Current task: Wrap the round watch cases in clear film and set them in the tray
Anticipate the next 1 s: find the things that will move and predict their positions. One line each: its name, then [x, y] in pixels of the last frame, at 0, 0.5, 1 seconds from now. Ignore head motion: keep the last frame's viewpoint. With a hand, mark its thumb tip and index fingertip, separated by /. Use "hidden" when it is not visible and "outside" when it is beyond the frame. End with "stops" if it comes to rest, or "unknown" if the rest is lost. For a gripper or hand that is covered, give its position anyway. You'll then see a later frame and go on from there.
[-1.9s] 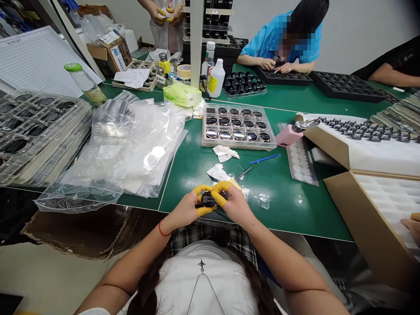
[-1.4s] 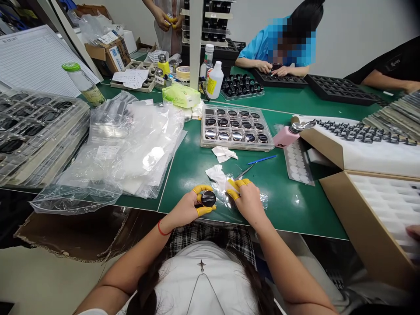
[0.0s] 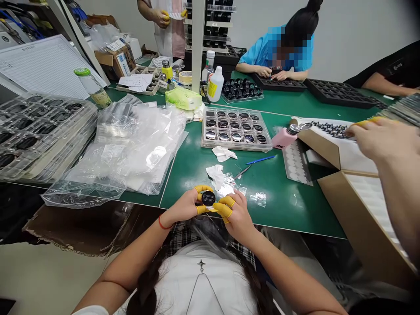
small white card with yellow edge: [212, 208] [214, 210] [237, 190]
right hand: [224, 209]/[212, 207] [225, 211]/[214, 210] [240, 191]/[240, 183]

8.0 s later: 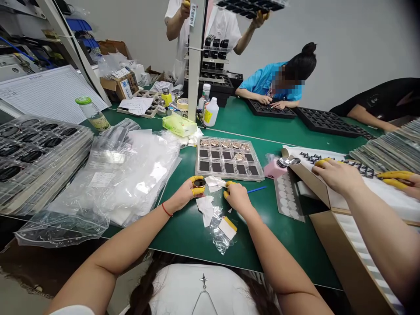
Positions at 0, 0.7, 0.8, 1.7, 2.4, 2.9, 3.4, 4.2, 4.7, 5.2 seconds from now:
round rose-gold watch case with black face: [199, 183] [206, 194] [203, 188] [156, 209] [75, 226] [130, 193] [199, 169] [193, 173] [202, 181] [200, 177]
crumpled white wiping cloth: hidden [206, 186] [203, 195] [217, 188] stops
clear film sheet with white print: hidden hidden hidden hidden [149, 215] [167, 219] [208, 203] [218, 205] [210, 213] [212, 206]
left hand: [207, 189]/[205, 180] [211, 201]/[211, 187] [210, 200]/[210, 185] [162, 219]/[159, 199] [90, 228]/[75, 218] [143, 199]/[131, 183] [209, 177]/[200, 160] [201, 180]/[196, 168] [207, 190]/[206, 176] [207, 185]/[203, 172]

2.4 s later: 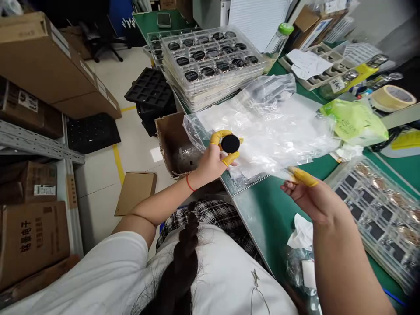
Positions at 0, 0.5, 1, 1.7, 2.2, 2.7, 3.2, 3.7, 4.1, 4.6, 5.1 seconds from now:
round rose-gold watch case with black face: [230, 144] [307, 162] outside [357, 198] [354, 215] [369, 213] [361, 209] [364, 234] [363, 233] [362, 234] [359, 231]
clear film sheet with white print: [259, 182] [286, 208] [364, 253] [345, 255] [357, 263] [342, 250] [352, 256] [306, 245] [305, 244] [305, 245] [302, 243]
left hand: [240, 156]/[232, 137] [319, 181]/[314, 153] outside [363, 216]/[364, 196] [353, 230]/[363, 215] [379, 234]/[372, 210] [368, 228]/[363, 206] [363, 251]/[372, 232] [365, 251]/[372, 231] [364, 250]/[370, 230] [360, 249]/[368, 229]
right hand: [294, 172]/[293, 171] [326, 244]/[312, 228] outside [324, 248]/[319, 250] [387, 250]/[373, 235] [395, 245]/[399, 234] outside/[419, 252] [386, 238]/[371, 235] [386, 238]/[374, 238] [383, 238]/[370, 237] [381, 237]/[369, 235]

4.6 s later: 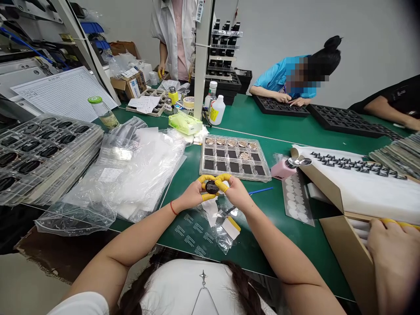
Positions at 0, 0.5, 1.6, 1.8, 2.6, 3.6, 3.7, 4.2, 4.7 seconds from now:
round rose-gold watch case with black face: [212, 187] [211, 187] [209, 185] [209, 185] [210, 187] [211, 189] [211, 190] [213, 188] [209, 179]
small white card with yellow edge: [231, 227] [231, 227] [230, 225] [230, 227] [218, 188] [219, 186] [217, 185] [256, 208] [258, 215]
clear film sheet with white print: [197, 226] [196, 226] [187, 232] [185, 231] [184, 234] [193, 229] [193, 231] [190, 232] [188, 236]
left hand: [217, 196]/[215, 180] [216, 197]/[215, 180] [215, 195]/[214, 179] [215, 196]/[214, 179] [217, 197]/[216, 181] [218, 198]/[217, 183] [218, 198]/[218, 182] [218, 199]/[217, 183] [214, 190]/[212, 172]
right hand: [216, 182]/[216, 185] [216, 182]/[216, 184] [232, 233]/[231, 219] [231, 231]/[230, 226] [217, 190]/[214, 187] [223, 191]/[217, 187] [223, 189]/[219, 186] [248, 201]/[251, 192] [213, 175]/[212, 166]

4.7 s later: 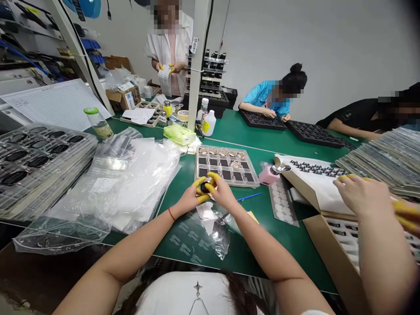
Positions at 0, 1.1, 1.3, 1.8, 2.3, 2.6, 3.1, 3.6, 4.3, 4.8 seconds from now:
round rose-gold watch case with black face: [205, 186] [205, 159] stops
round rose-gold watch case with black face: [235, 164] [237, 164] [210, 181] [206, 193] [204, 191] [202, 195] [202, 195] [205, 190] [201, 188] [201, 188]
crumpled white wiping cloth: [216, 194] [216, 194] [216, 194] [217, 189] [218, 185] [200, 190] [202, 189] [213, 181] [208, 187] [205, 192]
left hand: [210, 196]/[208, 179] [205, 186]/[204, 179] [207, 191]/[210, 180] [211, 202]/[212, 184] [209, 201]/[208, 186] [210, 201]/[210, 190] [210, 199]/[210, 187] [210, 199]/[208, 183] [206, 198]/[206, 183] [206, 197]/[206, 184]
right hand: [209, 182]/[207, 174] [236, 164]/[238, 162] [213, 180]/[210, 178] [210, 192]/[208, 191] [220, 189]/[218, 189] [205, 193]/[201, 190] [207, 192]/[205, 190] [221, 181]/[220, 177] [215, 190]/[212, 189] [203, 195]/[200, 195]

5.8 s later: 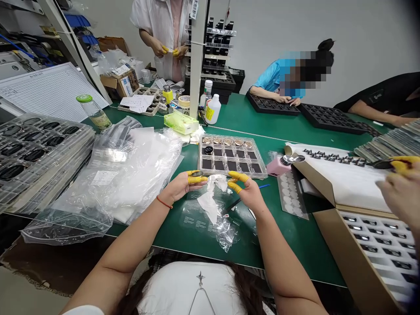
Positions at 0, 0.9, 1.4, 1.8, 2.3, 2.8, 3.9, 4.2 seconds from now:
round rose-gold watch case with black face: [197, 175] [196, 173] [207, 182] stops
clear film sheet with white print: [210, 210] [195, 210] [193, 212] [197, 213] [198, 213] [200, 213] stops
left hand: [202, 177]/[202, 172] [202, 177]/[201, 170] [212, 192]/[212, 175] stops
right hand: [229, 183]/[228, 174] [229, 182]/[230, 182] [213, 176]/[215, 178] [212, 178]/[211, 181] [213, 180]/[212, 181] [212, 179]/[212, 181] [213, 180]/[212, 182] [219, 181]/[216, 179]

